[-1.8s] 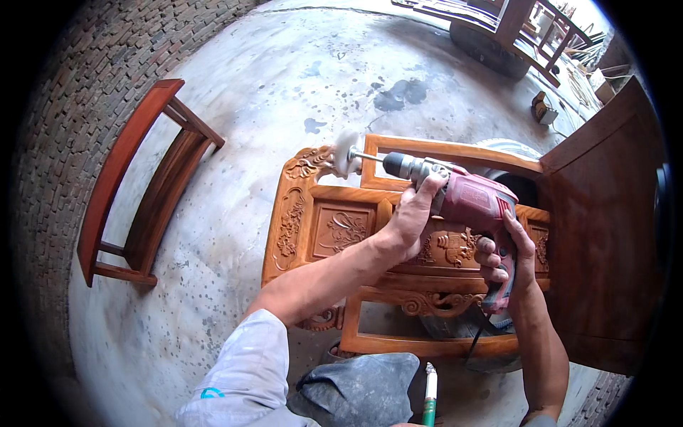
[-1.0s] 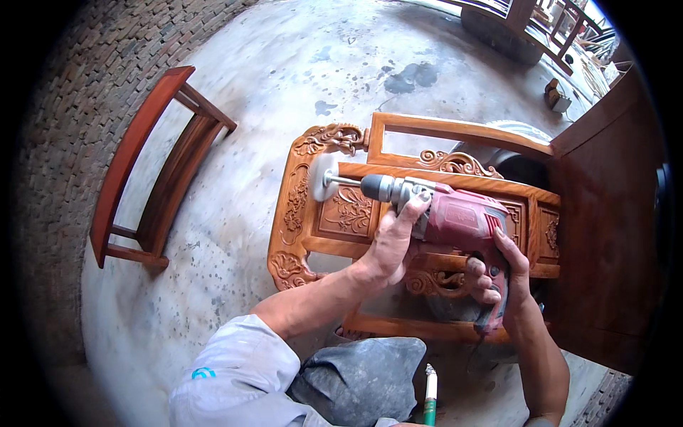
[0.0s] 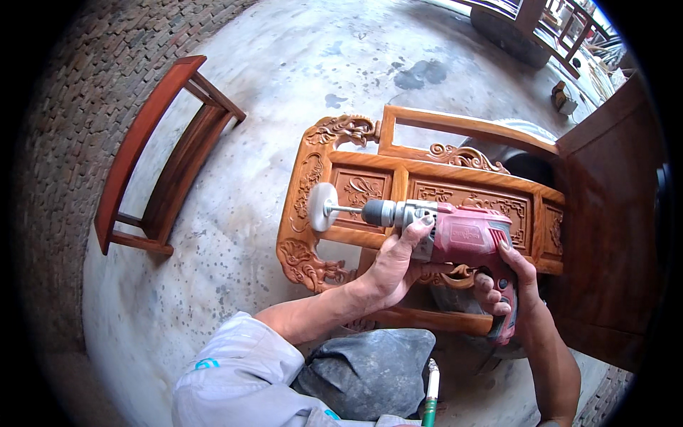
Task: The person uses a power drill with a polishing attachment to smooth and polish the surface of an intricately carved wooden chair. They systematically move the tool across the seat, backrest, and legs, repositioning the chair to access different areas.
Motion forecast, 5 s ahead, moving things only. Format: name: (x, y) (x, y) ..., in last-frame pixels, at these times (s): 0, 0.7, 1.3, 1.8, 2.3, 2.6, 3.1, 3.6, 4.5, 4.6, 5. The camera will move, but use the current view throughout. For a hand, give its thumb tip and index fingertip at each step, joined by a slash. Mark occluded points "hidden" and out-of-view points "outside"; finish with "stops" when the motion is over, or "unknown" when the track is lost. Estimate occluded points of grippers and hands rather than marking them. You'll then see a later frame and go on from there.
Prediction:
red power drill with polishing wheel: (452, 234) (461, 225) (477, 234) (489, 231) (493, 231) (499, 254) (519, 263) (520, 266) (526, 266) (530, 255) (541, 268)
left hand: (425, 216)/(445, 215) (434, 208)/(455, 206) (454, 219)/(473, 216) (467, 215)/(481, 212) (473, 211)/(488, 214) (477, 240)/(491, 237) (501, 248)/(508, 245) (501, 252)/(514, 254) (509, 247)/(527, 244) (513, 233)/(529, 236) (520, 252)/(534, 253)
right hand: (507, 240)/(478, 256) (512, 235)/(481, 249) (527, 248)/(496, 258) (538, 245)/(505, 256) (542, 242)/(510, 253) (548, 265)/(514, 276) (567, 275)/(535, 282) (567, 276)/(537, 285) (574, 279)/(544, 286) (576, 273)/(547, 277) (587, 282)/(558, 288)

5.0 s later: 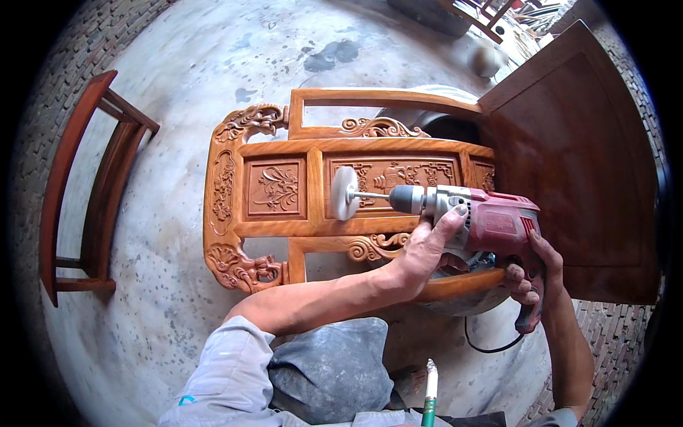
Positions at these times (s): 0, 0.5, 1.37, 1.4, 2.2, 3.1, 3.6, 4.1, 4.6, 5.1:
red power drill with polishing wheel: (482, 221) (488, 232) (458, 164) (460, 166) (486, 174) (518, 212) (512, 228) (520, 230) (525, 237) (502, 221)
left hand: (456, 209)/(472, 208) (465, 219)/(477, 216) (433, 139)/(450, 144) (435, 139)/(452, 144) (467, 148)/(478, 156) (505, 188)/(508, 201) (492, 209)/(502, 210) (503, 207)/(512, 211) (509, 215)/(518, 219) (485, 205)/(496, 202)
right hand: (536, 228)/(505, 238) (540, 239)/(509, 248) (510, 179)/(478, 182) (512, 180)/(480, 183) (536, 192)/(506, 193) (561, 236)/(535, 227) (557, 243)/(527, 247) (564, 248)/(535, 246) (567, 259)/(539, 257) (553, 238)/(521, 248)

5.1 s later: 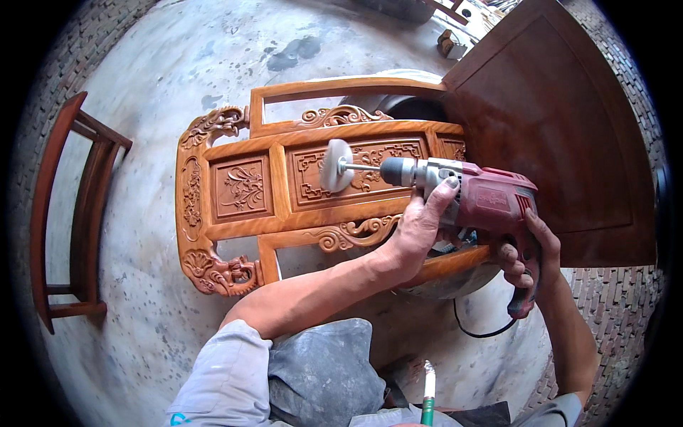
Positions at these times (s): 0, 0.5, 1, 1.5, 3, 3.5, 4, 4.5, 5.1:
red power drill with polishing wheel: (474, 196) (509, 217) (512, 213) (522, 225) (510, 240) (512, 243) (518, 273) (491, 276) (471, 279)
left hand: (451, 180)/(466, 178) (484, 196)/(498, 200) (491, 190)/(499, 195) (508, 197)/(515, 205) (496, 212)/(498, 223) (498, 216)/(497, 224) (503, 260)/(499, 262) (473, 271)/(472, 264) (451, 275)/(446, 264)
right hand: (532, 207)/(499, 222) (558, 234)/(525, 240) (558, 233)/(527, 234) (566, 251)/(534, 252) (544, 273)/(512, 270) (547, 273)/(515, 267) (556, 298)/(523, 297) (531, 297)/(495, 310) (515, 296)/(482, 307)

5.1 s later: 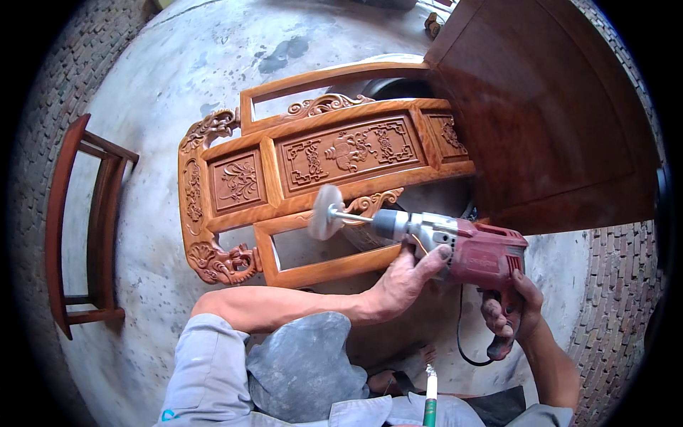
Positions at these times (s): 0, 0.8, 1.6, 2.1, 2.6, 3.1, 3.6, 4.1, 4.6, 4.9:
red power drill with polishing wheel: (470, 252) (451, 255) (472, 240) (474, 240) (474, 239) (469, 244) (464, 220) (462, 208) (470, 262) (432, 216)
left hand: (443, 247)/(443, 239) (421, 250)/(422, 239) (482, 207)/(479, 206) (485, 205)/(480, 203) (482, 204)/(475, 200) (478, 210)/(475, 206) (470, 180)/(464, 179) (462, 171)/(459, 171) (476, 224)/(468, 219) (441, 176)/(440, 196)
right hand: (520, 268)/(485, 281) (504, 269)/(469, 286) (469, 297)/(503, 251) (472, 299)/(504, 248) (474, 295)/(503, 245) (474, 300)/(495, 253) (472, 276)/(490, 224) (471, 264)/(487, 211) (480, 308)/(493, 268) (432, 292)/(453, 230)

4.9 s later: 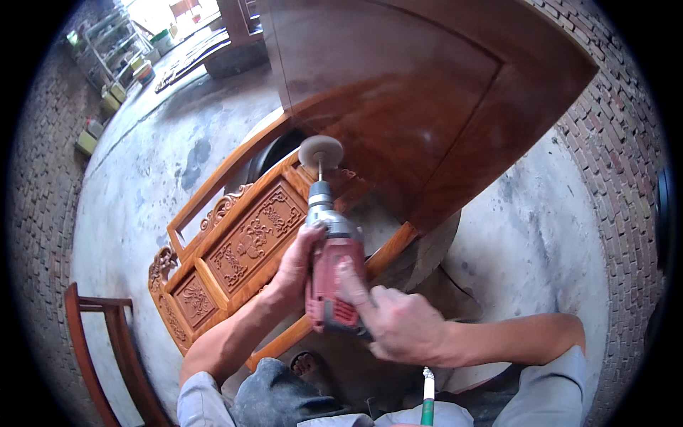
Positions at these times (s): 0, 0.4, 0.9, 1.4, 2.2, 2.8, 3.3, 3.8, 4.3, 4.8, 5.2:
red power drill with polishing wheel: (333, 263) (285, 256) (277, 243) (270, 248) (285, 263) (281, 262) (263, 267) (260, 279) (257, 304) (261, 312) (249, 299)
left hand: (320, 224)/(343, 234) (272, 210)/(310, 234) (274, 197)/(298, 213) (268, 203)/(294, 220) (284, 214)/(318, 236) (279, 213)/(308, 229) (256, 220)/(282, 225) (255, 229)/(284, 241) (248, 261)/(273, 261) (249, 268)/(275, 271) (249, 259)/(274, 286)
right hand: (373, 325)/(350, 269) (303, 316)/(287, 262) (279, 296)/(272, 249) (270, 307)/(263, 253) (278, 324)/(274, 274) (278, 327)/(273, 269) (265, 329)/(256, 276) (262, 341)/(257, 287) (270, 361)/(253, 316) (273, 374)/(254, 323) (263, 371)/(247, 304)

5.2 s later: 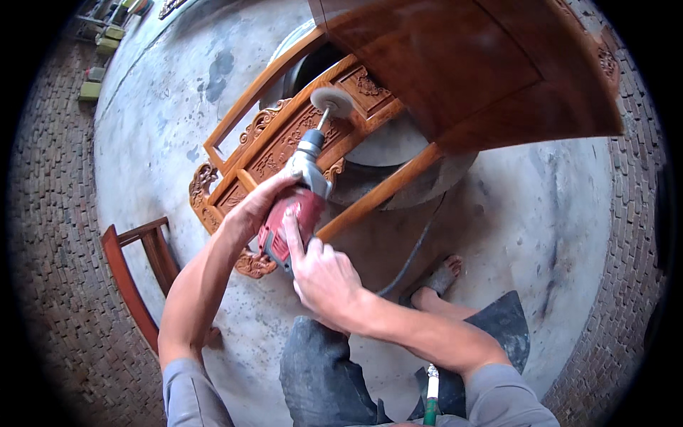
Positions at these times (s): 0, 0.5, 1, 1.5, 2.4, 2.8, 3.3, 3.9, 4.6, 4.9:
red power drill with polishing wheel: (296, 207) (309, 227) (293, 203) (287, 289) hidden hidden hidden hidden (180, 360) (151, 341)
dark gray power cord: (418, 246) (418, 246) (418, 246) (461, 242) hidden hidden hidden hidden (227, 131) (227, 131)
left hand: (294, 172)/(314, 191) (316, 202)/(322, 193) (308, 184)/(315, 180) (278, 254)/(304, 242) unknown
right hand: (308, 268)/(297, 213) (312, 283)/(308, 232) (294, 262)/(292, 212) (407, 297)/(421, 292) unknown

